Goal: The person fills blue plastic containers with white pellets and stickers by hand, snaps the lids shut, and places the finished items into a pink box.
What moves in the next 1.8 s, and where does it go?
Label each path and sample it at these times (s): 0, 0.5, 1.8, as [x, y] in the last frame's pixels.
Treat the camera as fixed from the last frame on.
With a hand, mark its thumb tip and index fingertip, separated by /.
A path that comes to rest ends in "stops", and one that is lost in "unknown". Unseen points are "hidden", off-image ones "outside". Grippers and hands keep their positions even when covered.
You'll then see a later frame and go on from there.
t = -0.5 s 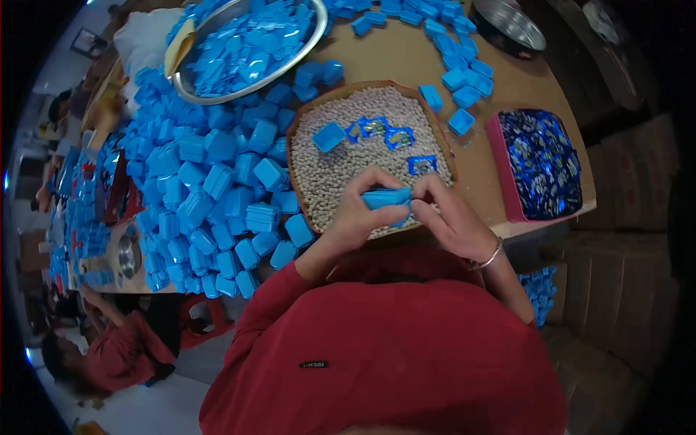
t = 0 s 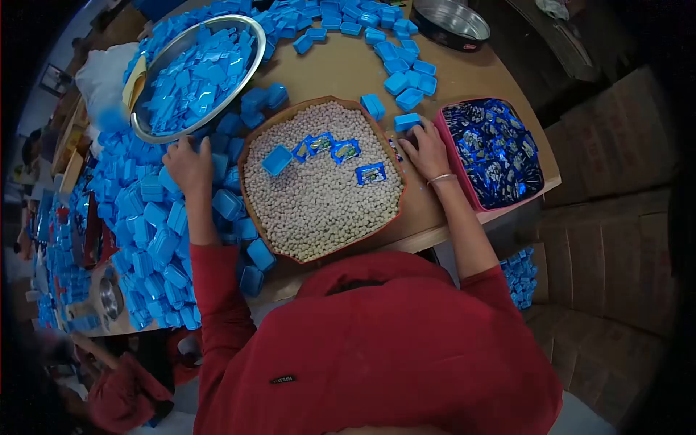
stack of blue plastic containers: [196, 145] [183, 154] [183, 154]
blue container with white pellets: [408, 122] [399, 114] [314, 207]
left hand: [206, 141]/[189, 138] [309, 184]/[299, 166] [290, 191]/[310, 189]
right hand: [405, 140]/[413, 133] [400, 131]/[401, 124] [351, 223]/[342, 213]

